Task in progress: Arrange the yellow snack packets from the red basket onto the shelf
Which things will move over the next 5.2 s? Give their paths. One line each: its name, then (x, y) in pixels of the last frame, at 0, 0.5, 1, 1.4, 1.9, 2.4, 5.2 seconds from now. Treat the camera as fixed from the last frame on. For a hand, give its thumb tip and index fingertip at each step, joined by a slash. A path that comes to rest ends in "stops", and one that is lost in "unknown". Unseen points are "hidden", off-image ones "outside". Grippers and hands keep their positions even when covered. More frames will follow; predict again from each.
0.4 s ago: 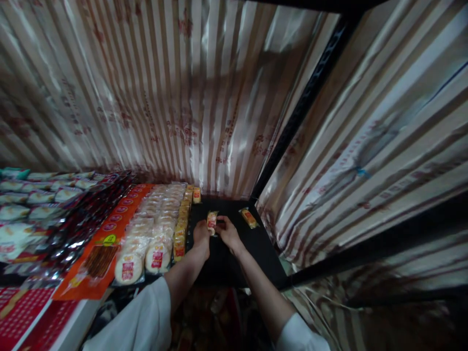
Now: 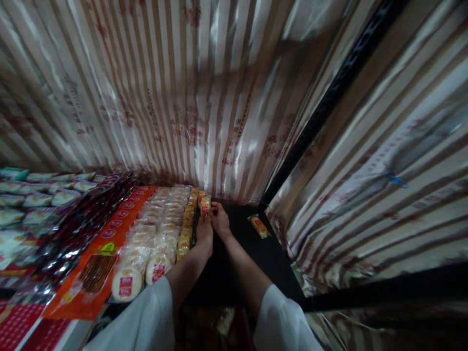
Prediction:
yellow snack packet: (260, 227) (260, 227) (260, 227) (257, 223) (227, 242) (216, 228) (202, 207)
left hand: (208, 216)/(209, 211) (207, 210)/(208, 207) (205, 210)/(206, 206) (212, 225)/(213, 223) (225, 241)/(225, 239) (214, 237)/(214, 236) outside
right hand: (209, 211)/(211, 205) (206, 208)/(206, 204) (211, 209)/(212, 203) (259, 230)/(259, 223) (235, 251)/(225, 233) (220, 232)/(221, 228) outside

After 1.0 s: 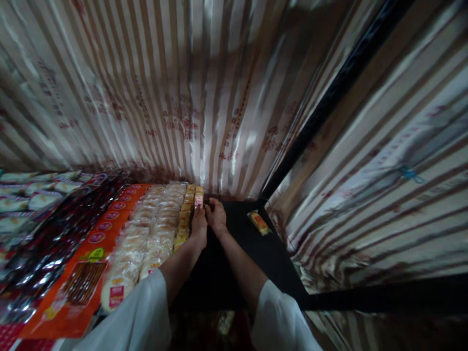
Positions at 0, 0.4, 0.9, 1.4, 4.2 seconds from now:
yellow snack packet: (260, 222) (257, 220) (227, 242) (214, 228) (199, 204)
left hand: (203, 209)/(203, 204) (210, 224)/(211, 222) (225, 242)/(225, 240) (213, 238)/(213, 237) outside
right hand: (209, 207)/(209, 201) (259, 228)/(259, 220) (235, 253)/(224, 234) (219, 233)/(220, 227) outside

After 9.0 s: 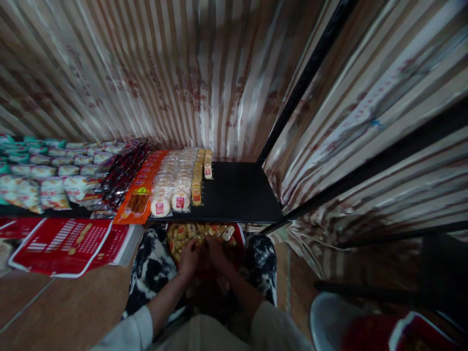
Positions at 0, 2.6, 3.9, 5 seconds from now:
right hand: (203, 246)/(201, 244) (211, 177)/(209, 171) unknown

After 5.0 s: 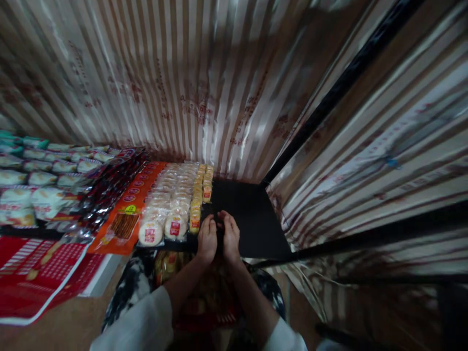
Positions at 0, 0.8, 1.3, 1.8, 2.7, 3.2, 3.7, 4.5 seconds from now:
small stack of yellow snack packets: hidden hidden hidden hidden hidden (204, 289) (211, 280) (210, 274)
right hand: (226, 217)/(221, 213) (186, 267)/(181, 256) unknown

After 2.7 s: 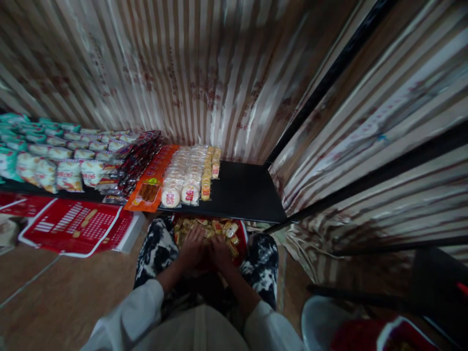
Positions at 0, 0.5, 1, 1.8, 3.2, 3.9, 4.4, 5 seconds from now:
small stack of yellow snack packets: hidden (214, 237) (218, 230) (217, 225) (220, 174) (216, 176) stops
left hand: (201, 245)/(205, 231) (203, 243)/(206, 237) (214, 234)/(214, 235) (216, 220)/(224, 214) (224, 185)/(220, 178) (221, 185)/(217, 180) (223, 185)/(219, 180) (213, 231)/(216, 225)
right hand: (211, 245)/(208, 244) (224, 233)/(223, 238) (230, 227)/(230, 229) (223, 225)/(219, 219) (224, 173)/(224, 173) (218, 178)/(219, 173) (220, 180)/(222, 174) (216, 226)/(209, 221)

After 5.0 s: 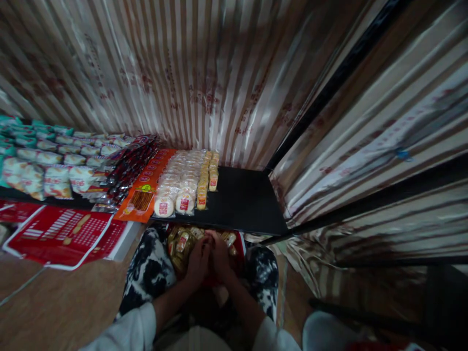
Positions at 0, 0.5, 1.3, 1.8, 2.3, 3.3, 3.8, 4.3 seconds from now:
small stack of yellow snack packets: hidden hidden (202, 239) (210, 243) (209, 234) (214, 187) stops
left hand: (208, 245)/(211, 238) (194, 245)/(198, 236) (192, 251)/(196, 235) (197, 252)/(202, 240) (209, 242)/(208, 242) unknown
right hand: (211, 239)/(204, 232) (203, 242)/(201, 234) (213, 239)/(208, 236) (219, 236)/(216, 236) (219, 230)/(215, 228) (217, 191)/(217, 183) stops

